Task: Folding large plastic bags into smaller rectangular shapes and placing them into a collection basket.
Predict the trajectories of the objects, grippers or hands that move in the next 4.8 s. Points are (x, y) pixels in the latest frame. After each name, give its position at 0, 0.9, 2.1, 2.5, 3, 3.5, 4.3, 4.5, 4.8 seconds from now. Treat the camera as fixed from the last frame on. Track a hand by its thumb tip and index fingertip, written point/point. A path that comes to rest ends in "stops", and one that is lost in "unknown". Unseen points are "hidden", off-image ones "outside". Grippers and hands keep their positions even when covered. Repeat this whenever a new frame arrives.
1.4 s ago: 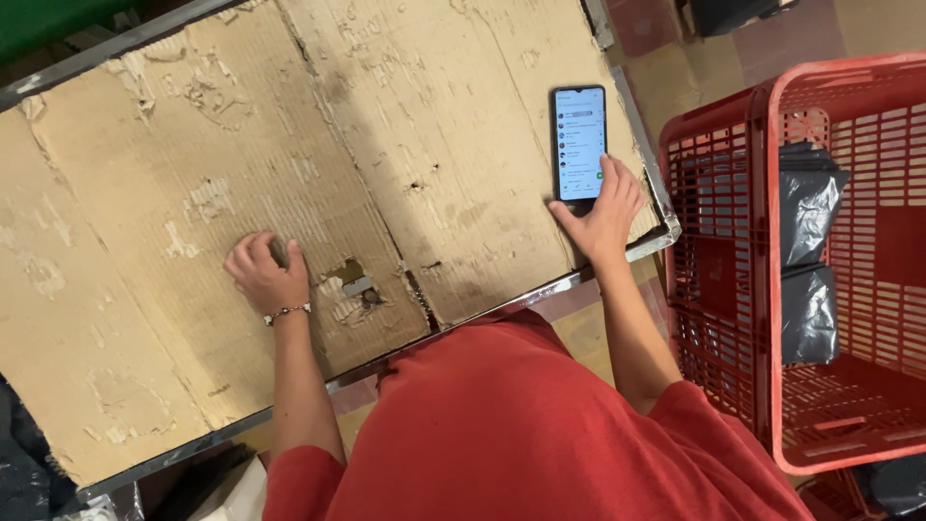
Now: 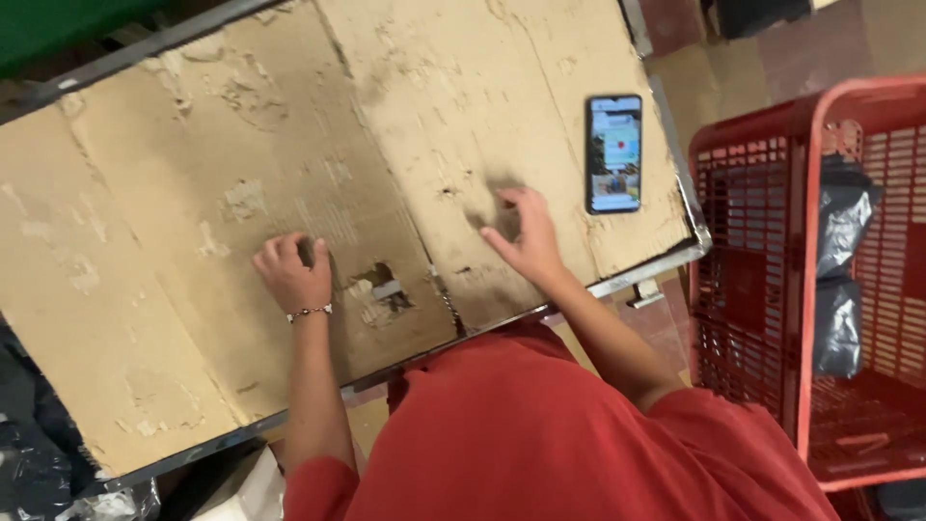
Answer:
black plastic bag: hidden outside (182, 288) (164, 293) (184, 258) (173, 282) (143, 295) (156, 288) (145, 293)
left hand: (317, 240)/(299, 237) (56, 68)/(95, 51) (248, 389)/(235, 370) (272, 360)/(271, 354) (202, 242)/(215, 230) (187, 309)/(189, 285) (245, 364)/(203, 345) (248, 351)/(237, 351) (284, 367)/(262, 354)
right hand: (479, 229)/(497, 192) outside (320, 288)/(320, 267) (318, 297)/(327, 283) (318, 298)/(323, 292) (310, 305)/(322, 297) (315, 308)/(329, 297) (323, 301)/(330, 297) (297, 294)/(337, 268)

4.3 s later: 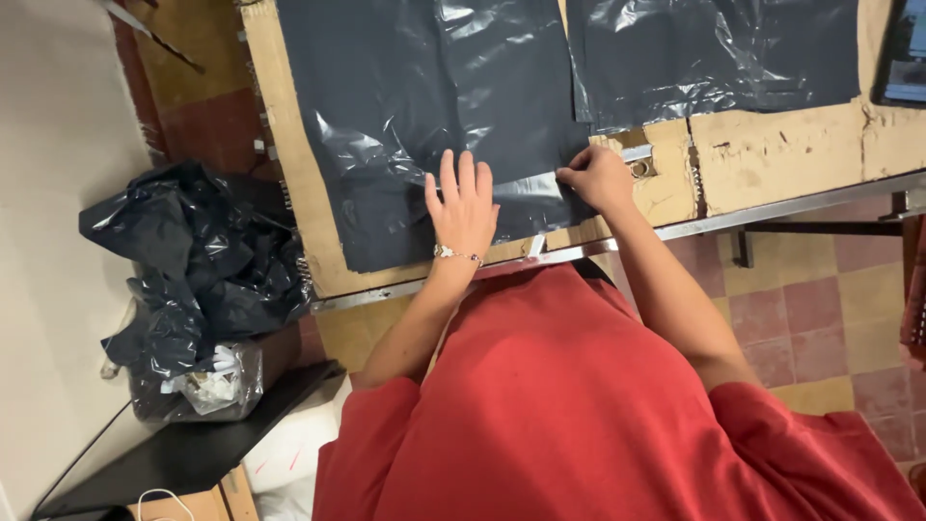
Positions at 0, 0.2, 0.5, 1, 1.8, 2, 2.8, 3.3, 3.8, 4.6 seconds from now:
black plastic bag: (431, 116) (437, 116) (435, 113) (461, 122) (431, 43) (448, 62) (441, 67) (453, 120) (457, 146) (443, 161)
black plastic bag: (712, 55) (712, 55) (712, 55) (712, 55) (712, 55) (712, 55) (712, 55) (712, 55) (712, 55) outside
left hand: (490, 212)/(480, 171) (492, 202)/(488, 195) (517, 227)/(505, 207) (365, 303)/(376, 273) outside/(237, 9) (311, 29)/(293, 29) (381, 44)/(418, 31) (328, 112)/(305, 107) (464, 258)/(447, 260) (412, 138)/(381, 112)
right hand: (559, 174)/(570, 169) (562, 171)/(566, 171) (563, 147)/(594, 135) (605, 175)/(586, 156) outside outside outside (573, 159)/(553, 132) (470, 252)/(448, 216) (693, 102)/(693, 95)

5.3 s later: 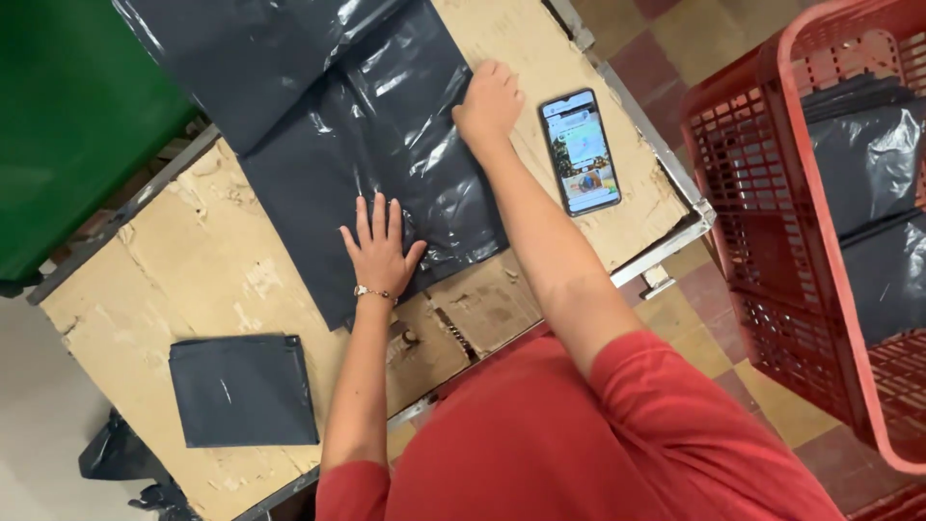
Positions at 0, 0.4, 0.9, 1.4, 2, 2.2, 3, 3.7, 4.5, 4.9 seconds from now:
black plastic bag: (362, 109) (361, 117) (348, 144) (336, 153) (366, 152) (378, 159) (407, 177) (405, 183) (442, 242) (433, 248)
left hand: (426, 239)/(395, 201) (426, 238)/(397, 201) (453, 288)/(398, 241) (437, 300)/(423, 299) (298, 289)/(303, 273) (343, 295)/(344, 298) (239, 248)/(208, 220) (428, 213)/(395, 180) (307, 246)/(301, 243) (423, 249)/(389, 219)
right hand: (462, 107)/(483, 76) (444, 111)/(463, 75) (419, 165)/(415, 153) (382, 209)/(382, 178) (485, 212)/(497, 201) (499, 230)/(505, 201) (495, 66)/(529, 62) (412, 58)/outside (526, 260)/(510, 249) (388, 272)/(379, 219)

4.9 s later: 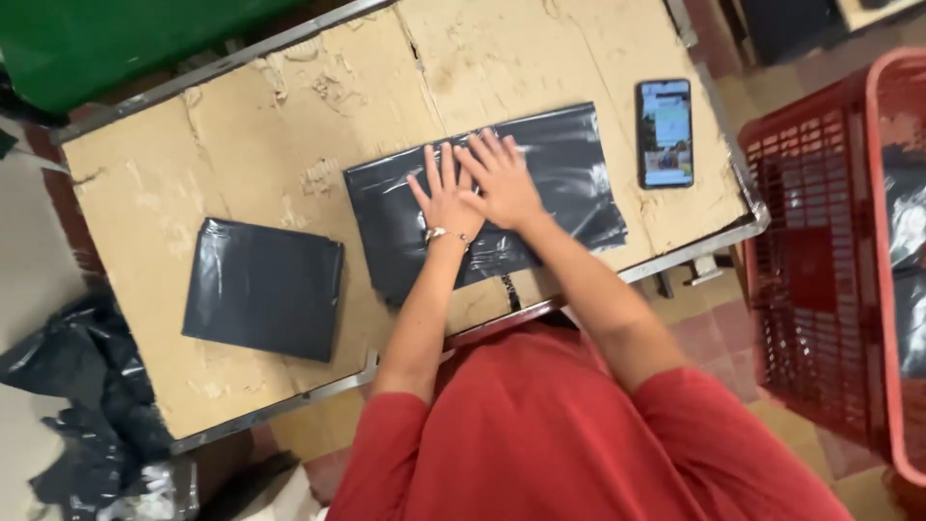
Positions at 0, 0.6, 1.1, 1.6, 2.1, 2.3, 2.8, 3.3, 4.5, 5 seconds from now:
black plastic bag: (265, 288) (265, 288) (265, 288) (265, 288) (282, 271) (287, 268) (277, 301) (655, 241) hidden hidden
black plastic bag: (485, 203) (496, 216) (544, 211) (565, 225) (257, 274) (264, 273) (266, 302) (715, 228) hidden hidden
black plastic bag: hidden hidden hidden hidden hidden hidden hidden hidden outside (95, 67)
left hand: (485, 193)/(461, 156) (498, 316)/(479, 313) (483, 204)/(472, 207) (516, 213)/(504, 197) (192, 279)/(171, 292) (206, 275)/(188, 284) (240, 274)/(226, 260) (490, 284)/(473, 261) (168, 111)/(210, 101) (198, 194)/(172, 184)
right hand: (455, 198)/(462, 146) (489, 317)/(475, 277) (593, 251)/(577, 253) (596, 252)/(603, 242) (330, 275)/(332, 259) (321, 274)/(326, 260) (301, 289)/(304, 211) (732, 286)/(745, 267) (448, 15)/(426, 31) (439, 83)/(421, 125)

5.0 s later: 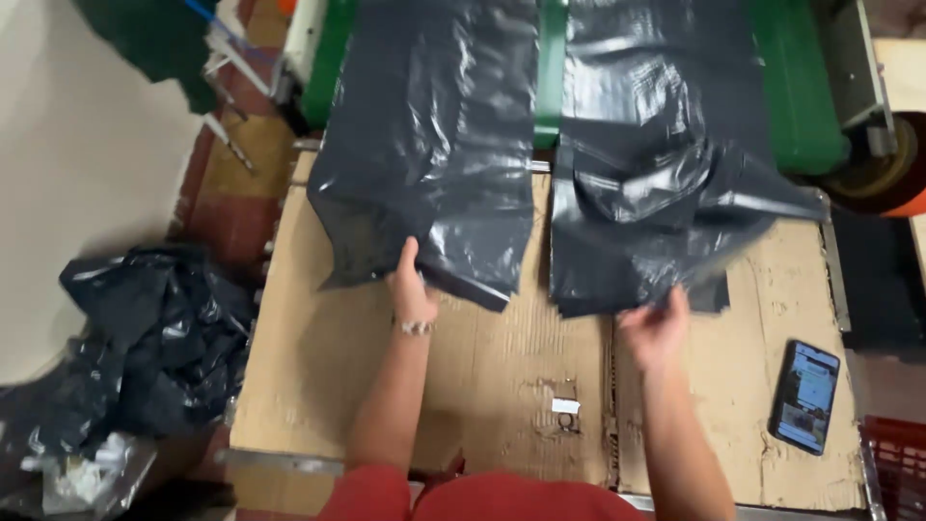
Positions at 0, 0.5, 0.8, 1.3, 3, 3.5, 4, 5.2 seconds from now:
black plastic bag: (431, 145) (414, 415) (371, 362) (431, 269) (436, 288) (429, 342) (426, 348) (487, 365)
black plastic bag: (666, 159) (663, 205) stops
left hand: (427, 256)/(409, 238) outside (323, 362)/(328, 353) (334, 373)/(318, 376) (398, 261)/(396, 248) (305, 346)/(304, 322) (324, 384)/(331, 371) (414, 331)/(428, 351)
right hand: (674, 277)/(640, 298) (511, 451)/(513, 438) (522, 394)/(533, 377) (535, 329)/(566, 315) (511, 253)/(520, 249) (535, 371)/(525, 343) (537, 387)/(522, 379) (491, 446)/(482, 443)

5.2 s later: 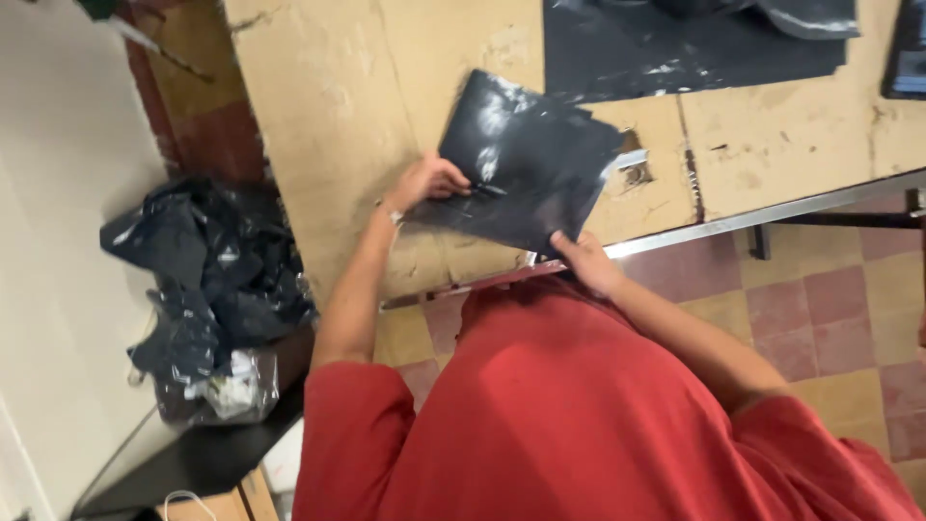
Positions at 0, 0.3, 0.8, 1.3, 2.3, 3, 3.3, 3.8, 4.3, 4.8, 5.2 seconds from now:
black plastic bag: (521, 162) (517, 168) (434, 181) stops
black plastic bag: (694, 43) (694, 43) outside outside outside outside outside (808, 121) (841, 51) (684, 37) (690, 35)
left hand: (433, 157)/(456, 175) (444, 164)/(423, 155) (701, 54)/outside (645, 29)/(659, 20) (674, 61)/(667, 68) (693, 116)/(685, 42) (663, 105)/(658, 42) (776, 338)/(762, 351) outside outside outside
right hand: (550, 235)/(540, 238) (592, 200)/(585, 209) outside (766, 24)/outside (777, 16)/outside outside outside outside outside outside outside

